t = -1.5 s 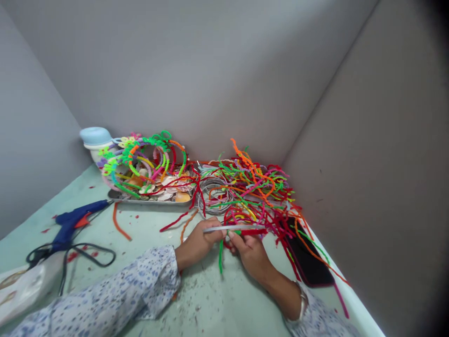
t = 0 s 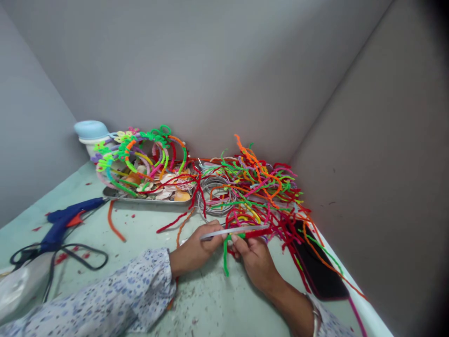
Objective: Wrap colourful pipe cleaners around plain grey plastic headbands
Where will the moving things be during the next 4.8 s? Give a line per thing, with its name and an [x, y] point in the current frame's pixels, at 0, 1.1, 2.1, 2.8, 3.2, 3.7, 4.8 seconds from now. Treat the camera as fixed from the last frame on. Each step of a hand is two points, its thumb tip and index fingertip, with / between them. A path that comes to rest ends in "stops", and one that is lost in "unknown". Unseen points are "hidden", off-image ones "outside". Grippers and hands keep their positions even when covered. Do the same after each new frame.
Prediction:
green pipe cleaner: [226, 251] [227, 250] [230, 245] [228, 235] [229, 226] stops
left hand: [229, 232]/[222, 245] [230, 234]/[226, 245] [229, 240]/[228, 246] [232, 241]/[223, 249] [231, 238]/[224, 246] [228, 234]/[221, 245] [227, 232]/[218, 243]

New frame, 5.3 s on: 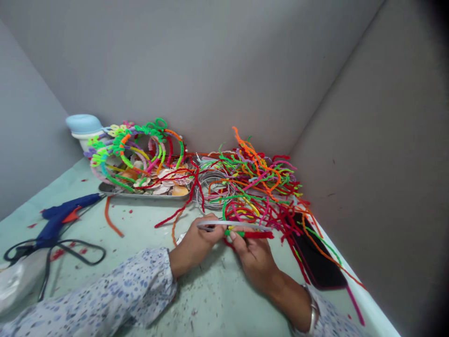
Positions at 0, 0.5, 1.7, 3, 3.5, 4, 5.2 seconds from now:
grey headband partly wrapped in red: [234, 224] [238, 223] [238, 212] [241, 233] [241, 236] [241, 247] [242, 244]
green pipe cleaner: [226, 225] [226, 221] [228, 222] [227, 223] [232, 228] [234, 229] [235, 231]
left hand: [223, 227]/[217, 235] [227, 226]/[219, 236] [228, 231]/[226, 228] [225, 229]/[230, 228] [227, 229]/[231, 228] [228, 230]/[231, 228] [229, 230]/[228, 236]
right hand: [233, 232]/[226, 235] [235, 228]/[238, 246] [236, 227]/[237, 239] [238, 229]/[236, 238] [237, 229]/[235, 238] [238, 230]/[235, 233] [237, 230]/[235, 238]

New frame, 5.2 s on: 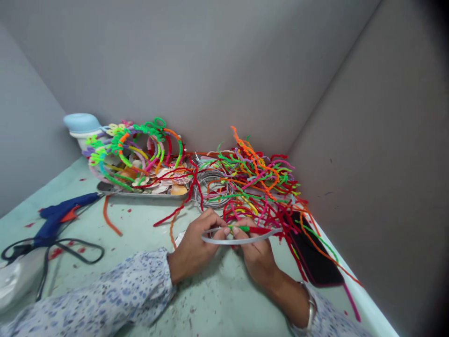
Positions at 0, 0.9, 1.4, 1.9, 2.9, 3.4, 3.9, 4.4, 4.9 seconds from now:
grey headband partly wrapped in red: [240, 242] [238, 224] [238, 223] [237, 223] [235, 221] [234, 217] [233, 217] [232, 216] [231, 213]
green pipe cleaner: [233, 229] [220, 246] [222, 245] [223, 245] [222, 245] [222, 244] [223, 243] [223, 242] [223, 239]
left hand: [228, 228]/[226, 234] [227, 228]/[220, 239] [229, 228]/[219, 238] [225, 228]/[219, 240] [226, 228]/[220, 240] [230, 229]/[223, 241] stops
right hand: [235, 228]/[233, 236] [233, 229]/[238, 248] [234, 228]/[232, 241] [234, 227]/[234, 244] [234, 228]/[237, 245] [233, 229]/[235, 240] [233, 230]/[236, 240] [233, 228]/[234, 241] [236, 227]/[232, 224]

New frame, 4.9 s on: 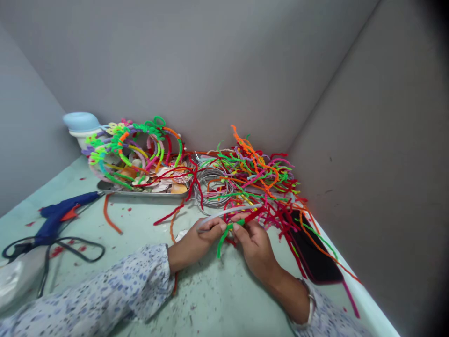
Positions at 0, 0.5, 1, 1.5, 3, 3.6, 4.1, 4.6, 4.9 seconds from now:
grey headband partly wrapped in red: [231, 211] [235, 208] [238, 201] [238, 200] [235, 235] [235, 220] stops
green pipe cleaner: [223, 237] [226, 238] [224, 235] [225, 234] [222, 221] stops
right hand: [236, 225]/[232, 222] [237, 222]/[234, 225] [235, 223]/[233, 229] [235, 223]/[233, 229] [234, 225]/[230, 229] [233, 227]/[233, 244] [235, 226]/[232, 239] [233, 229]/[230, 238] [231, 229]/[227, 234]

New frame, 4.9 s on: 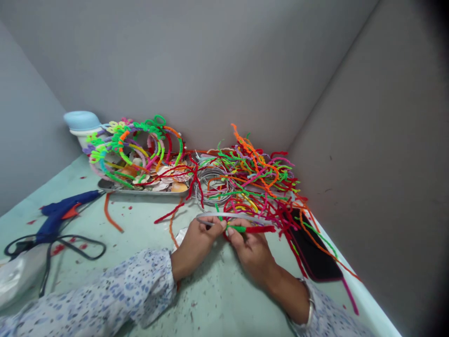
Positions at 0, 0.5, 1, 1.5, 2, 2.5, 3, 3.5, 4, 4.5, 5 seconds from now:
grey headband partly wrapped in red: [235, 215] [235, 218] [235, 218] [235, 219] [237, 222] [237, 226] [241, 211] [242, 219] [245, 225] [246, 228] [246, 230]
green pipe cleaner: [221, 219] [220, 218] [226, 225] [226, 226] [221, 219] [222, 219] [230, 222] stops
left hand: [227, 221]/[221, 233] [227, 222]/[224, 234] [226, 222]/[222, 232] [226, 223]/[222, 233] [224, 222]/[224, 235] [225, 223]/[224, 236] [227, 225]/[226, 219] [227, 225]/[229, 227] [226, 225]/[231, 222] [226, 224]/[232, 224] [224, 224]/[229, 229]
right hand: [232, 228]/[228, 233] [231, 227]/[226, 237] [230, 228]/[224, 238] [230, 228]/[224, 239] [231, 226]/[228, 238] [232, 226]/[229, 235] [236, 220]/[235, 235] [235, 222]/[235, 240] [236, 224]/[235, 231] stops

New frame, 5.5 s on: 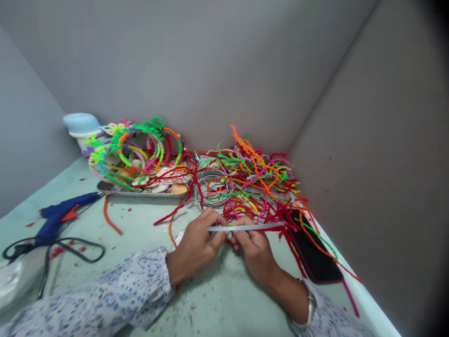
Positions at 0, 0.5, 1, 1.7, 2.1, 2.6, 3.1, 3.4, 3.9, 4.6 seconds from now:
grey headband partly wrapped in red: [245, 227] [242, 216] [239, 212] [236, 204] [234, 203] [233, 201] [235, 207] stops
green pipe cleaner: [232, 231] [233, 228] [231, 230] [223, 242] [224, 242] [224, 243] [225, 241] stops

